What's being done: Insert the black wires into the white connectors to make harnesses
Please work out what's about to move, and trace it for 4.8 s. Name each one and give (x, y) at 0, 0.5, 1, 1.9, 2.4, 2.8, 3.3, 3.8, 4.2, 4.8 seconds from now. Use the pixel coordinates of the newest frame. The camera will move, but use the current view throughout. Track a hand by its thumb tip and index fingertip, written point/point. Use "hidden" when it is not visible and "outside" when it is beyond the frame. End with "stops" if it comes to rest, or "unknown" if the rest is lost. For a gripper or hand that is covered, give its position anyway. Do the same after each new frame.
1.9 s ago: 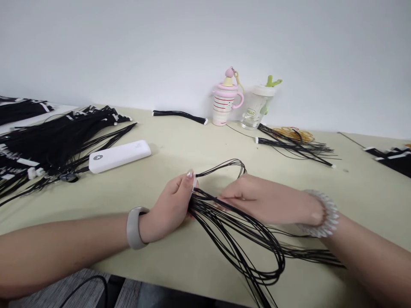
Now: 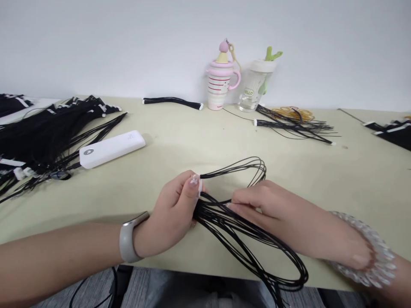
black wire harness with white connectors: (232, 224) (237, 241) (235, 226) (234, 220) (235, 222) (236, 222) (236, 226) (233, 211) (234, 216) (237, 217)
left hand: (196, 178)/(200, 198) (203, 197)/(209, 210) (205, 178)/(204, 200) (205, 173)/(204, 193) (203, 176)/(202, 196) (205, 177)/(202, 198) (212, 181)/(204, 202) (199, 167)/(198, 188) (204, 169)/(201, 191) (209, 175)/(205, 194)
right hand: (232, 209)/(256, 221) (220, 219)/(236, 231) (223, 211)/(232, 217) (322, 120)/(322, 111) (245, 185)/(246, 193) (242, 191)/(238, 198) (235, 192)/(231, 195) (244, 186)/(263, 182) (227, 206)/(245, 217) (219, 206)/(232, 216)

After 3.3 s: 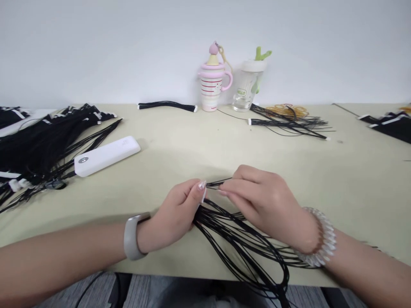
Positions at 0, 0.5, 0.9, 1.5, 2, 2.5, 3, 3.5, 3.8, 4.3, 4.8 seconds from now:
black wire harness with white connectors: (231, 227) (228, 212) (229, 217) (232, 218) (229, 218) (232, 220) (232, 223) (230, 223) (230, 223) (232, 218) (229, 212)
left hand: (206, 182)/(200, 204) (193, 169)/(194, 191) (198, 171)/(196, 193) (203, 177)/(201, 196) (202, 174)/(201, 195) (201, 175)/(199, 196) (204, 175)/(198, 196) (206, 178)/(201, 199) (206, 178)/(201, 200) (203, 174)/(198, 195) (197, 170)/(195, 190)
right hand: (229, 192)/(226, 196) (237, 186)/(257, 181) (221, 207)/(240, 217) (213, 207)/(227, 217) (238, 192)/(242, 201) (297, 119)/(297, 102) (229, 190)/(228, 199) (226, 190)/(223, 198) (228, 191)/(225, 195) (224, 190)/(234, 179) (245, 214)/(269, 221)

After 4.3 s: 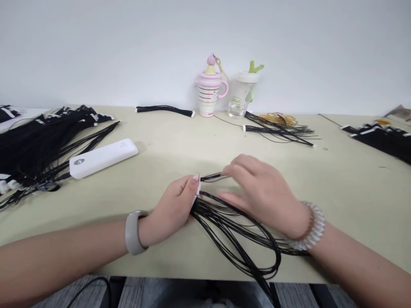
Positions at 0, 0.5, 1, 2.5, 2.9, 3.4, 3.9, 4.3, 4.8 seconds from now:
black wire harness with white connectors: (228, 219) (225, 214) (229, 220) (228, 225) (227, 224) (227, 224) (228, 226) (225, 209) (227, 217)
left hand: (200, 177)/(195, 198) (195, 173)/(193, 192) (199, 181)/(197, 201) (202, 178)/(197, 201) (204, 178)/(199, 202) (205, 179)/(198, 202) (206, 180)/(198, 201) (192, 168)/(192, 188) (199, 177)/(195, 197)
right hand: (220, 192)/(230, 182) (240, 215)/(262, 221) (210, 209)/(229, 221) (221, 192)/(219, 200) (224, 190)/(225, 199) (227, 194)/(234, 205) (219, 193)/(224, 198) (248, 208)/(273, 212) (208, 208)/(228, 219)

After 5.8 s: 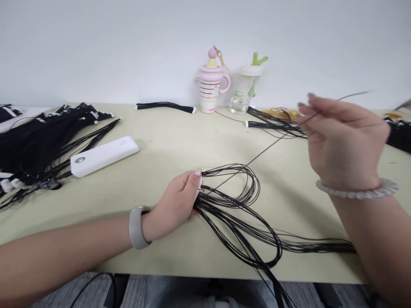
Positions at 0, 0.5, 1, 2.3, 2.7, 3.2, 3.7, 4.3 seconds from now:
right hand: (309, 115)/(309, 106) (236, 178)/(235, 182) (224, 189)/(224, 194) (222, 201)/(242, 215) (212, 206)/(231, 215) (230, 204)/(241, 217) (316, 111)/(304, 99) (225, 187)/(227, 194)

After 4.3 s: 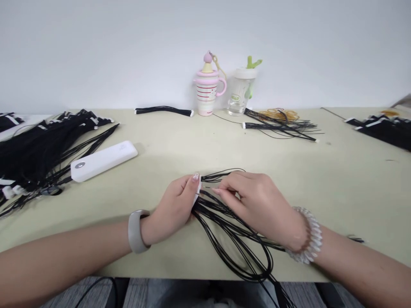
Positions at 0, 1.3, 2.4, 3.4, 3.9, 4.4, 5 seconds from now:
black wire harness with white connectors: (228, 221) (225, 208) (230, 216) (229, 220) (229, 224) (230, 226) (230, 228)
left hand: (202, 176)/(196, 199) (193, 171)/(192, 191) (203, 177)/(198, 198) (202, 176)/(199, 197) (204, 178)/(198, 199) (206, 180)/(200, 200) (207, 181)/(199, 200)
right hand: (222, 188)/(225, 196) (251, 198)/(278, 199) (261, 161)/(262, 164) (227, 186)/(221, 177) (220, 189)/(224, 195) (223, 191)/(225, 197) (219, 195)/(227, 202)

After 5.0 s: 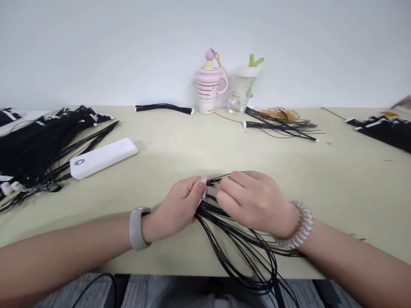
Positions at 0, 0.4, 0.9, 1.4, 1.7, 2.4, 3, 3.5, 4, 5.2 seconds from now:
black wire harness with white connectors: (230, 226) (227, 215) (229, 215) (229, 214) (229, 213) (230, 214) (230, 223) (230, 223) (232, 224) (230, 218)
left hand: (208, 179)/(199, 198) (201, 171)/(196, 192) (199, 171)/(195, 193) (201, 175)/(196, 195) (201, 172)/(197, 194) (201, 173)/(196, 195) (205, 177)/(200, 197) (207, 177)/(198, 196) (209, 180)/(199, 198) (203, 175)/(197, 195)
right hand: (219, 193)/(227, 200) (226, 189)/(240, 176) (216, 207)/(235, 219) (212, 207)/(223, 217) (256, 177)/(260, 183) (226, 187)/(223, 192) (220, 190)/(225, 198) (222, 191)/(227, 200) (218, 192)/(223, 202) (208, 207)/(219, 217)

